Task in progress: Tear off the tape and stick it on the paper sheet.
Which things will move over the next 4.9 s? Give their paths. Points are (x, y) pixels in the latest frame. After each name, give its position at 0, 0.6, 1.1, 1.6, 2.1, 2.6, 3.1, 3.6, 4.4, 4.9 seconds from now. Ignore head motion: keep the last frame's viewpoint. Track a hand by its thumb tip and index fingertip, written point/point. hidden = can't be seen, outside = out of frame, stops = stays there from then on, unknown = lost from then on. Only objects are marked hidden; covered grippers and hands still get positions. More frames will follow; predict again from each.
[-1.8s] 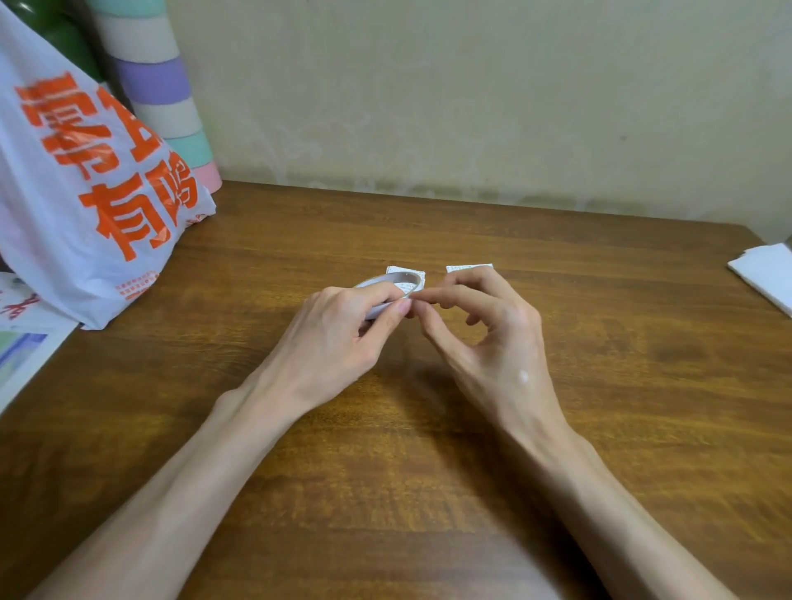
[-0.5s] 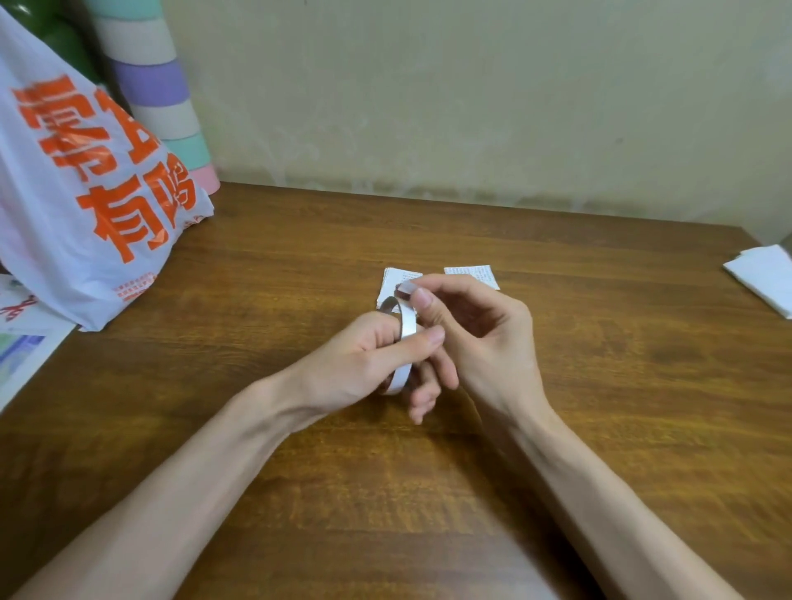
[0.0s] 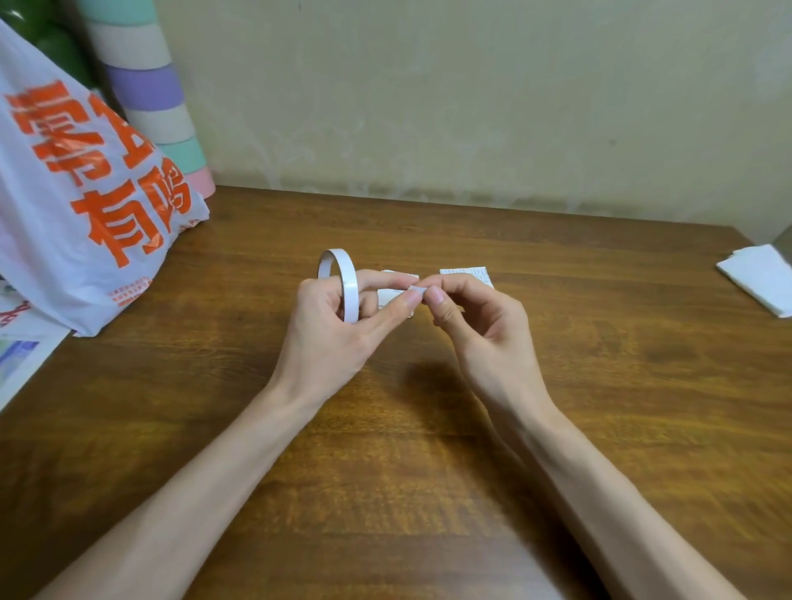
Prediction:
white tape roll: (338, 286) (311, 276) (328, 282) (347, 288) (349, 290) (350, 291) (352, 292) stops
small piece of double-sided tape: (417, 289) (398, 284) (408, 287) (421, 290) (433, 278) (431, 279) (434, 278) (436, 278) (438, 287) (438, 279)
left hand: (412, 292)/(412, 287) (393, 280)/(388, 285) (399, 283)/(395, 291) (404, 302)/(417, 295) (403, 303)/(425, 282) (403, 306)/(428, 284) (406, 309)/(429, 283) (407, 308)/(434, 282) (414, 307)/(435, 285) (413, 307)/(434, 279)
right hand: (432, 293)/(419, 295) (412, 308)/(399, 282) (421, 303)/(424, 302) (427, 301)/(430, 301) (433, 292)/(430, 290) (439, 298)/(431, 292) (437, 297)/(431, 291) (442, 298)/(435, 290) (441, 302)/(443, 304) (441, 292)/(440, 289)

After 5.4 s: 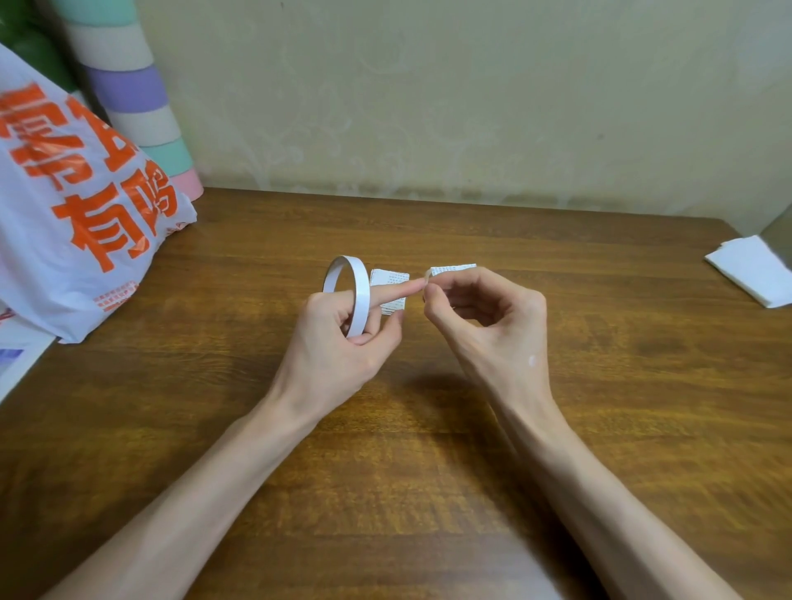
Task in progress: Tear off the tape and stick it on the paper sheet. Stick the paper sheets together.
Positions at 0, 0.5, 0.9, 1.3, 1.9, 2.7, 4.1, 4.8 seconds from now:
white tape roll: (346, 296) (346, 294) (342, 293) (337, 295) (333, 294) (314, 286) (309, 292) (324, 296)
small piece of double-sided tape: (428, 277) (423, 284) (416, 282) (405, 277) (402, 277) (379, 265) (354, 240) (383, 252)
white tape backing scrap: hidden (425, 285) (428, 284) (464, 298) (478, 305) hidden hidden hidden
printed paper slip: (389, 289) (389, 289) (389, 289) (389, 289) (389, 289) (389, 289) (386, 296) (403, 344)
left hand: (399, 309)/(421, 279) (403, 303)/(422, 283) (397, 301)/(411, 285) (388, 303)/(401, 283) (384, 300)/(398, 284) (366, 288)/(376, 268) (374, 298)/(351, 234) (389, 319)/(385, 300)
right hand: (434, 293)/(431, 289) (433, 295)/(431, 298) (441, 291)/(443, 299) (471, 305)/(476, 304) (495, 304)/(505, 303) (388, 295)/(397, 279) (385, 304)/(397, 283) (420, 331)/(431, 336)

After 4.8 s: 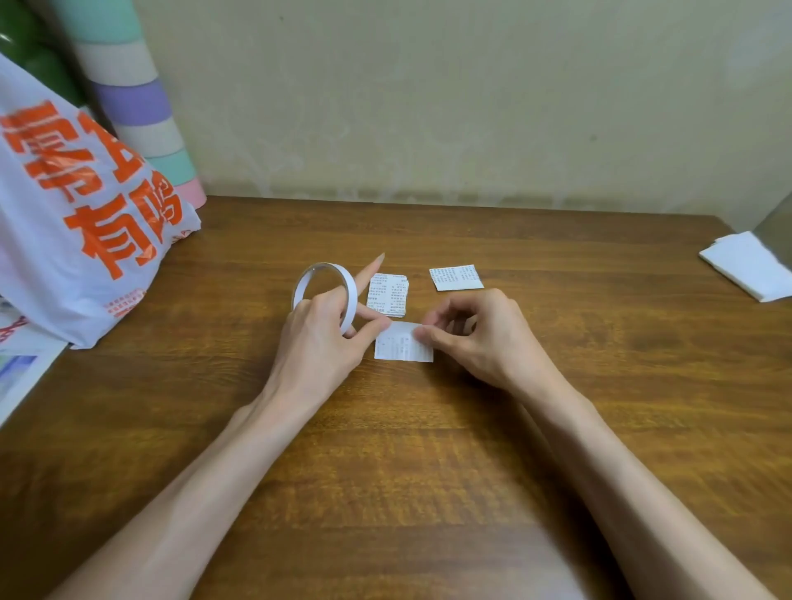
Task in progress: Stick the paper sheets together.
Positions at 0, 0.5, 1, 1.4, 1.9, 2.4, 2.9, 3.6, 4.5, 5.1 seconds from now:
white tape roll: (325, 298) (336, 296) (340, 297) (342, 298) (343, 298) (340, 299) (341, 304) (330, 311) (337, 313) (338, 314)
small piece of double-sided tape: (382, 255) (402, 290) (405, 298) (409, 303) (411, 303) (411, 299) (414, 301) (412, 333) (412, 345) hidden
left hand: (390, 319)/(385, 301) (381, 300)/(395, 296) (381, 303)/(400, 303) (386, 306)/(406, 305) (388, 305)/(406, 302) (389, 306)/(407, 292) (391, 312)/(398, 299) (405, 352)/(399, 327) (404, 354)/(407, 340) (404, 352)/(407, 343)
right hand: (420, 331)/(430, 335) (429, 317)/(432, 310) (424, 314)/(412, 304) (422, 307)/(418, 308) (422, 307)/(424, 308) (423, 304)/(423, 309) (424, 305)/(425, 309) (433, 317)/(421, 342) (429, 328)/(421, 356) (431, 328)/(423, 353)

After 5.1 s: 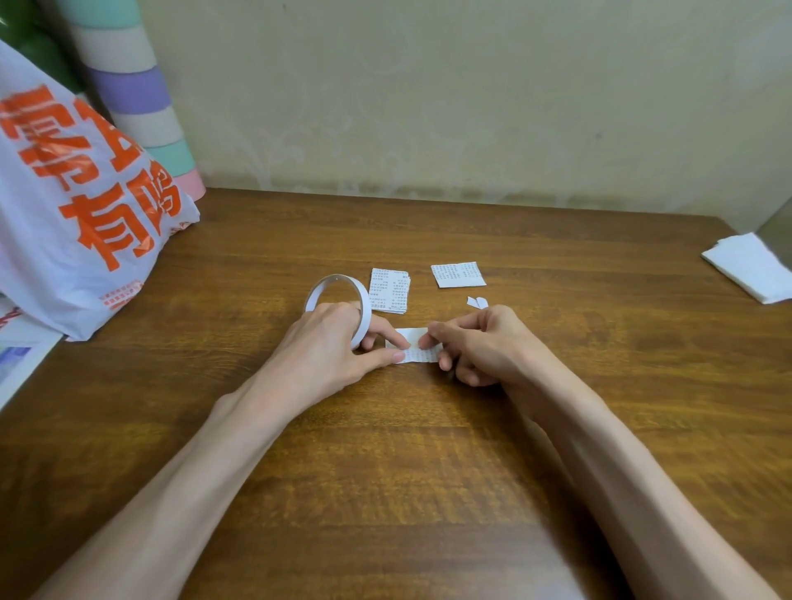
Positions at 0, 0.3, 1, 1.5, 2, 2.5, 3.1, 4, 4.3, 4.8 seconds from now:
right hand: (432, 325)/(424, 350) (433, 328)/(427, 350) (435, 329)/(419, 334) (429, 336)/(428, 344) (413, 328)/(428, 347) (417, 332)/(428, 348) (419, 332)/(430, 344) (424, 316)/(439, 319) (407, 332)/(435, 319) (419, 318)/(431, 312)

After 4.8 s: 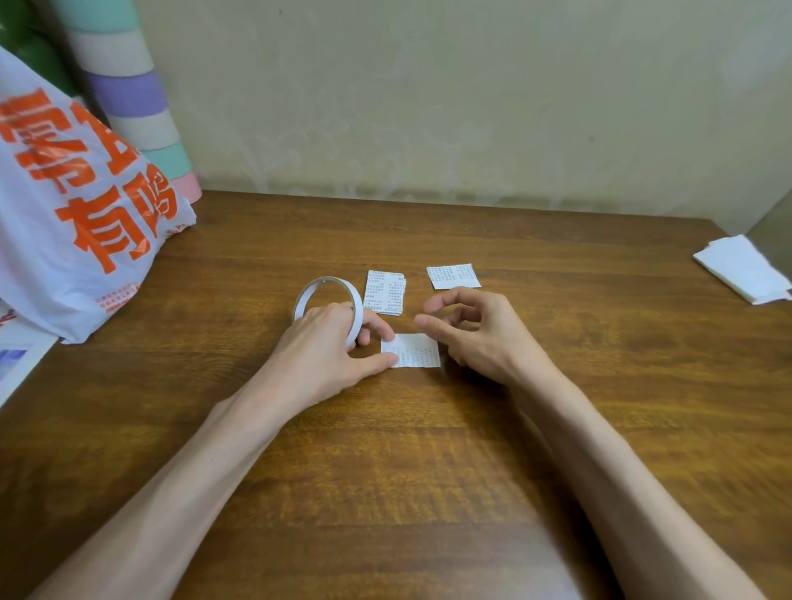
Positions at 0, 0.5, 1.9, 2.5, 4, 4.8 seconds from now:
white tape roll: (329, 312) (305, 297) (307, 295) (310, 297) (316, 309) (316, 309)
printed paper slip: (385, 292) (385, 292) (394, 318) (423, 325) (410, 347) (409, 349)
left hand: (400, 354)/(394, 331) (365, 310)/(363, 318) (384, 311)/(370, 301) (375, 306)/(375, 302) (386, 346)/(388, 322) (384, 345)/(387, 324)
right hand: (414, 320)/(426, 314) (397, 285)/(392, 276) (412, 309)/(416, 322) (441, 309)/(442, 316) (429, 330)/(431, 325) (430, 334)/(429, 333)

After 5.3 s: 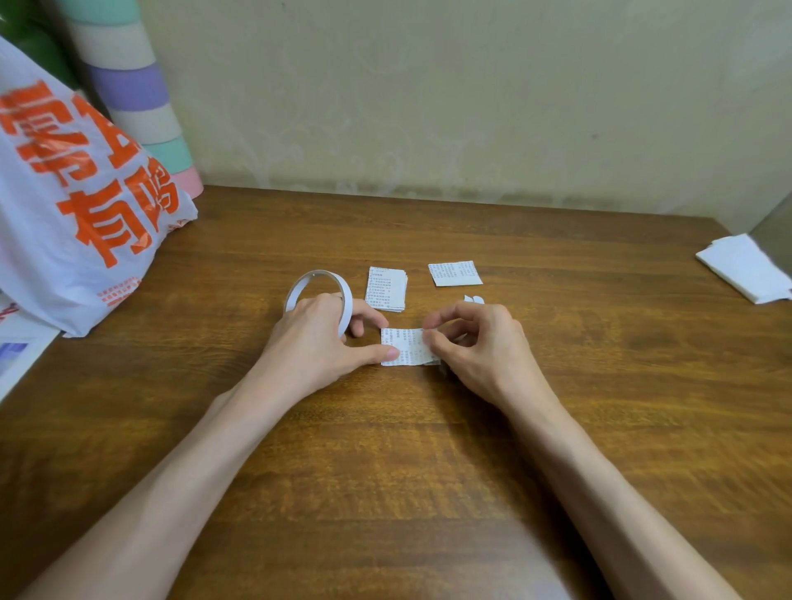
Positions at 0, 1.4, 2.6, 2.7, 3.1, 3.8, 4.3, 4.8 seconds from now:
white tape roll: (319, 304) (320, 304) (317, 302) (323, 298) (330, 299) (336, 301) stops
printed paper slip: hidden hidden (400, 330) (403, 324) (408, 316) (411, 310) (406, 313) (405, 315)
printed paper slip: (410, 346) (408, 346) (399, 329) (403, 324) (407, 316) (410, 309) (406, 314) (403, 316)
left hand: (400, 347)/(387, 320) (399, 348)/(386, 321) (396, 327)/(388, 307) (392, 310)/(391, 311) (402, 306)/(398, 309) (400, 313)/(401, 316) (396, 302)/(396, 302) (397, 303)/(399, 305)
right hand: (430, 332)/(427, 335) (396, 335)/(426, 332) (420, 320)/(426, 321) (420, 311)/(428, 302) (413, 313)/(410, 315) (416, 309)/(414, 307) (413, 312)/(407, 316) (411, 309)/(413, 319)

